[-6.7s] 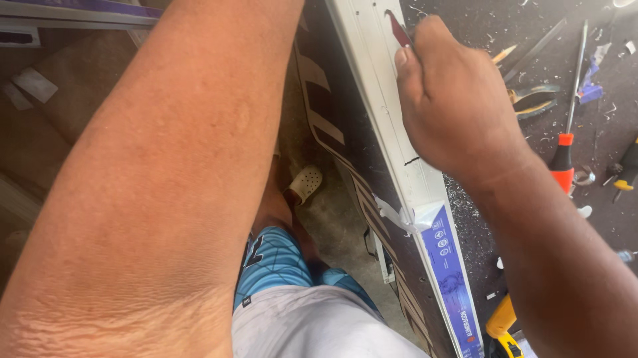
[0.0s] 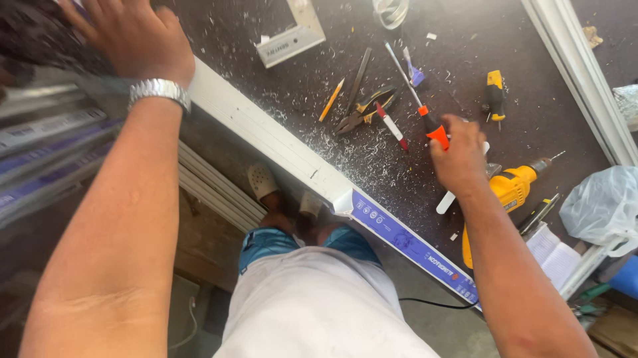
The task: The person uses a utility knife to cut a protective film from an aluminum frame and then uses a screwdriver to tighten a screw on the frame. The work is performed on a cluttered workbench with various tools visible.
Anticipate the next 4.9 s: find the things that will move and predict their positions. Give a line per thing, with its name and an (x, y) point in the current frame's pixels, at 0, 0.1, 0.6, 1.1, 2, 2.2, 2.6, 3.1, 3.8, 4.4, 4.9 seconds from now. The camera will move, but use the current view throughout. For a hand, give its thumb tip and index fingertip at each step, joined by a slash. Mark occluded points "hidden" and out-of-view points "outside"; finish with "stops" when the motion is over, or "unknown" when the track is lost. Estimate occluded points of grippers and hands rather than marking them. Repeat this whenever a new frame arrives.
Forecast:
orange and black screwdriver: (423, 111) (422, 109) (456, 150) (394, 95) (364, 184) (359, 181) (346, 177) (354, 184) (358, 188) (373, 180) (353, 162)
yellow and black pliers: (365, 112) (365, 112) (328, 134) (282, 161) (309, 163) (311, 164) (311, 163) (312, 163) (311, 163) (310, 165) (302, 197)
right hand: (436, 142)/(447, 114) (435, 143)/(446, 121) (444, 183)/(439, 177) (403, 135)/(398, 119) (392, 207)/(379, 184) (387, 204)/(375, 181) (369, 196)/(364, 180) (375, 206)/(371, 183) (383, 210)/(375, 187) (405, 205)/(393, 175) (350, 194)/(348, 175)

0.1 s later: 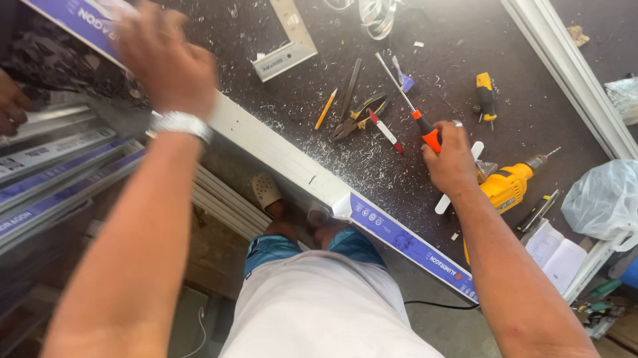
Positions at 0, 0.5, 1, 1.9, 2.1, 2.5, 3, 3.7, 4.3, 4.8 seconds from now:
orange and black screwdriver: (417, 115) (450, 155) (387, 104) (358, 190) (353, 187) (341, 183) (348, 189) (353, 194) (367, 186) (349, 169)
yellow and black pliers: (360, 117) (324, 141) (282, 169) (308, 170) (310, 171) (310, 171) (311, 171) (310, 170) (309, 172) (301, 203)
left hand: (194, 48)/(190, 20) (365, 114)/(365, 85) (280, 148)/(279, 145) (310, 189)/(292, 178) (315, 190)/(292, 171) (316, 184)/(291, 173) (317, 185)/(292, 168) (317, 184)/(293, 170) (315, 191)/(293, 178) (311, 221)/(314, 200)
right hand: (430, 148)/(440, 126) (439, 187)/(434, 181) (398, 141)/(393, 126) (386, 211)/(373, 190) (380, 208)/(368, 186) (362, 201)/(358, 185) (368, 211)/(365, 189) (376, 214)/(368, 193) (397, 209)/(386, 181) (347, 200)/(345, 181)

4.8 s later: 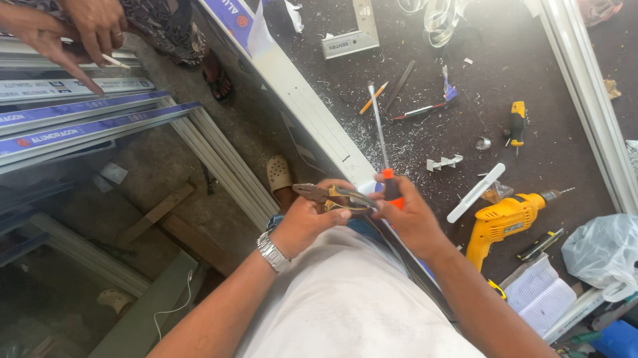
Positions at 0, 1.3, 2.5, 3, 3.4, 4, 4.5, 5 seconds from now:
orange and black screwdriver: (388, 174) (400, 201) (391, 194) (394, 206) (397, 202) (394, 209) (388, 204) (393, 196)
yellow and black pliers: (334, 197) (343, 172) stops
left hand: (346, 213)/(351, 195) (345, 189)/(326, 173) (347, 190)/(329, 182) (345, 189)/(327, 182) stops
right hand: (380, 202)/(380, 185) (414, 224)/(411, 199) (399, 209)/(403, 198) (403, 226)/(401, 209) (407, 220)/(404, 205) (406, 224)/(403, 209) (397, 224)/(394, 209) (402, 212)/(400, 199)

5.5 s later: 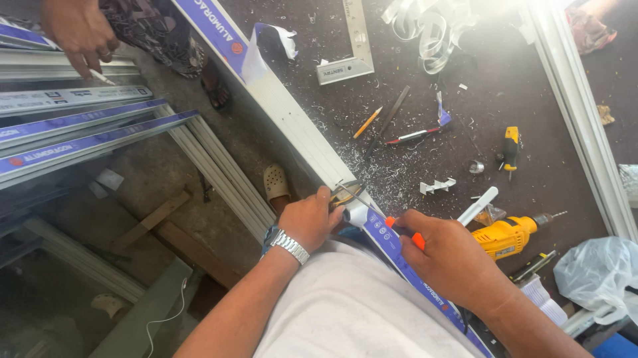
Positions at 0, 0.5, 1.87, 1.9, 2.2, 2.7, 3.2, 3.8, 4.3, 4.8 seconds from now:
right hand: (395, 237)/(397, 223) (394, 239)/(394, 225) (400, 247)/(396, 228) (401, 248)/(397, 230) (401, 248)/(396, 232) (394, 244)/(396, 232) (395, 240)/(396, 230) (401, 246)/(396, 228) (397, 248)/(391, 230) (395, 243)/(389, 224)

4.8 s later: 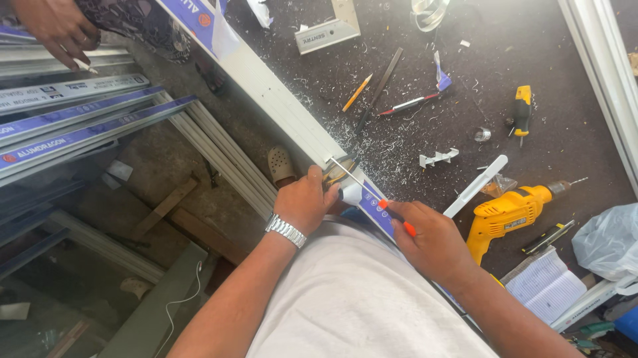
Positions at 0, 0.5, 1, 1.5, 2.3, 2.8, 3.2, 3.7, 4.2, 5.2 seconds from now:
orange and black screwdriver: (383, 204) (384, 201) (384, 202) (380, 204) (374, 202) (373, 203) (372, 200) (371, 197) stops
right hand: (395, 223)/(389, 204) (395, 216)/(388, 197) (396, 221)/(388, 202) (390, 220)/(386, 203) (389, 220)/(385, 205) (381, 220)/(380, 203) (378, 217)/(376, 199) (383, 217)/(379, 199) (384, 214)/(379, 197) (381, 212)/(376, 194)

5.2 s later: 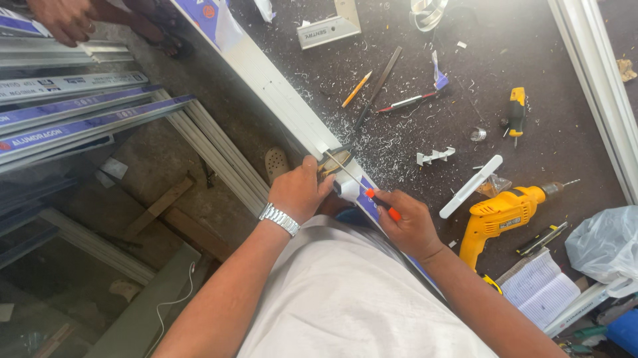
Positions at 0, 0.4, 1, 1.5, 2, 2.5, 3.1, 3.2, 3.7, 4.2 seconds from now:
orange and black screwdriver: (370, 193) (369, 192) (364, 192) (365, 191) (365, 191) (366, 191) (351, 185) (351, 186) (364, 189) (365, 188)
right hand: (380, 210)/(375, 192) (376, 207)/(372, 190) (377, 213)/(374, 196) (377, 210)/(374, 194) (374, 208)/(370, 192) (376, 209)/(373, 192) (359, 202)/(357, 183) (360, 204)/(357, 185) (374, 205)/(370, 188) (373, 205)/(370, 187)

